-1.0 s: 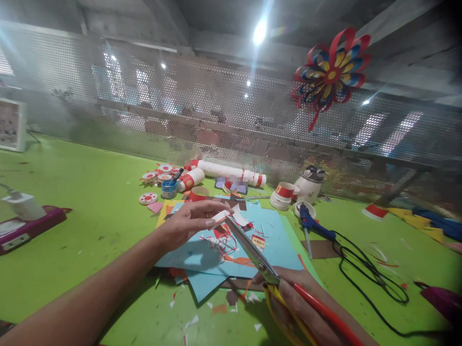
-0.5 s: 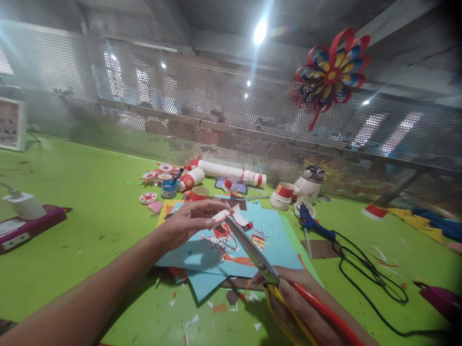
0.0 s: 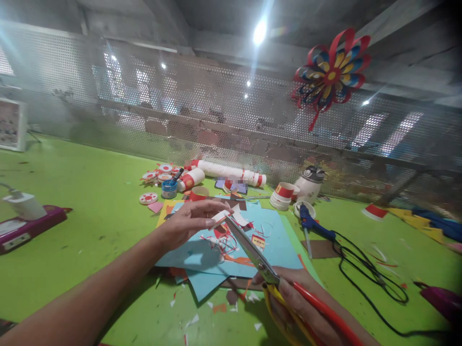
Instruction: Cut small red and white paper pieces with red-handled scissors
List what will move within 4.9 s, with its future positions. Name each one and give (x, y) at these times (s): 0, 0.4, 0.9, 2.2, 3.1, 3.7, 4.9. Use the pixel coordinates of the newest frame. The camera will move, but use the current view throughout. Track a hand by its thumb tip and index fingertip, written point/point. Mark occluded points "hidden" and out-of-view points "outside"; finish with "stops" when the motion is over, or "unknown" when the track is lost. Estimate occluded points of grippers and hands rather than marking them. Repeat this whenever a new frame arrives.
red and yellow handled scissors: (271, 277) (271, 277) hidden (264, 276) (263, 275) (265, 277) (269, 289)
small white paper cup base: (220, 218) (220, 219) (219, 218) (217, 215) (216, 215) (216, 210) (213, 227)
left hand: (215, 224)/(228, 210) (214, 224)/(228, 212) (215, 225)/(228, 209) (225, 227)/(223, 208) (222, 224)/(221, 209) (213, 212)/(226, 200) (215, 217)/(222, 233)
right hand: (280, 280)/(258, 290) (278, 281)/(262, 300) unknown

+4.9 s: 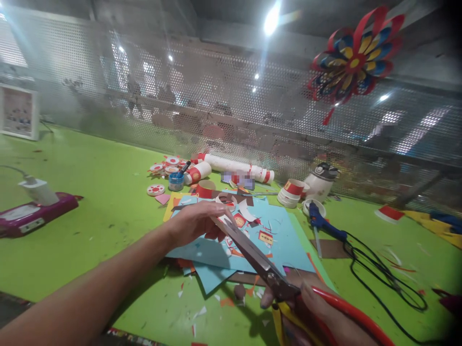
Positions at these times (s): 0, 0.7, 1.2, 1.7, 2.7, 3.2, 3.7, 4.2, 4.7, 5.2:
red and yellow handled scissors: (280, 286) hidden hidden (280, 283) (284, 265) (280, 269) (282, 268) (278, 267) (281, 265) (274, 266)
small white paper cup base: (222, 221) (223, 221) (221, 220) (221, 220) (223, 215) (228, 213) (230, 206) stops
left hand: (225, 210)/(232, 227) (226, 209)/(233, 226) (226, 208)/(231, 224) (226, 208)/(233, 224) (223, 202)/(235, 213) (226, 208)/(242, 203) (235, 217)/(240, 197) stops

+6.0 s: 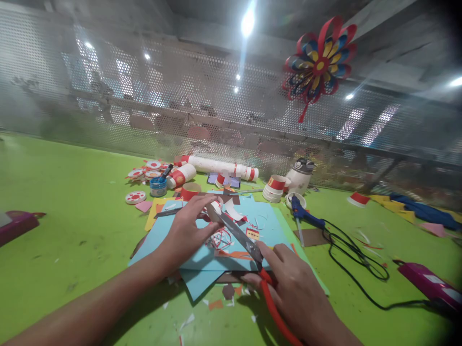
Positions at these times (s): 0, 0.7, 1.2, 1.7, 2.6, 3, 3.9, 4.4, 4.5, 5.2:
right hand: (253, 272)/(254, 246) (259, 273)/(253, 250) (261, 275)/(254, 252) (264, 275)/(252, 252) (263, 276)/(253, 252) (262, 278)/(250, 253) (266, 278)/(251, 252) (261, 275)/(254, 249) (261, 277)/(254, 248) (265, 277)/(249, 257)

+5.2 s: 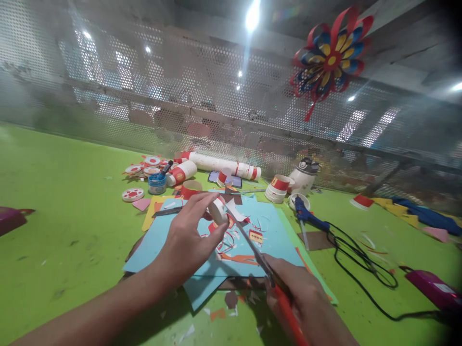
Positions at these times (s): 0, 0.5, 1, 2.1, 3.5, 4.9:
red and yellow handled scissors: (269, 273) (280, 265) (279, 264) (265, 265) (267, 272) (267, 274)
right hand: (272, 286)/(254, 263) (278, 273)/(261, 257) (273, 270)/(261, 256) (270, 281)/(259, 250) (265, 284)/(259, 254) (267, 289)/(256, 258)

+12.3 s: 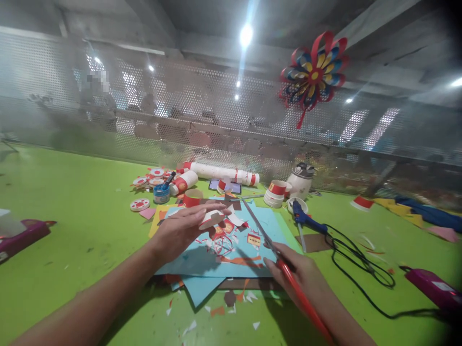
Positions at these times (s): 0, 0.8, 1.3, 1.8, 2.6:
red and yellow handled scissors: (279, 259) (280, 248) (280, 238) (288, 226) (261, 224)
small white paper cup base: (212, 220) (208, 224) (212, 221) (221, 224) (228, 231)
left hand: (205, 212)/(224, 207) (206, 209)/(224, 216) (211, 211)/(225, 216) (226, 207)/(235, 218) (229, 221)/(239, 216)
right hand: (268, 260)/(264, 251) (271, 242)/(270, 237) (272, 239)/(272, 233) (277, 220)/(278, 211) (247, 231)/(248, 213)

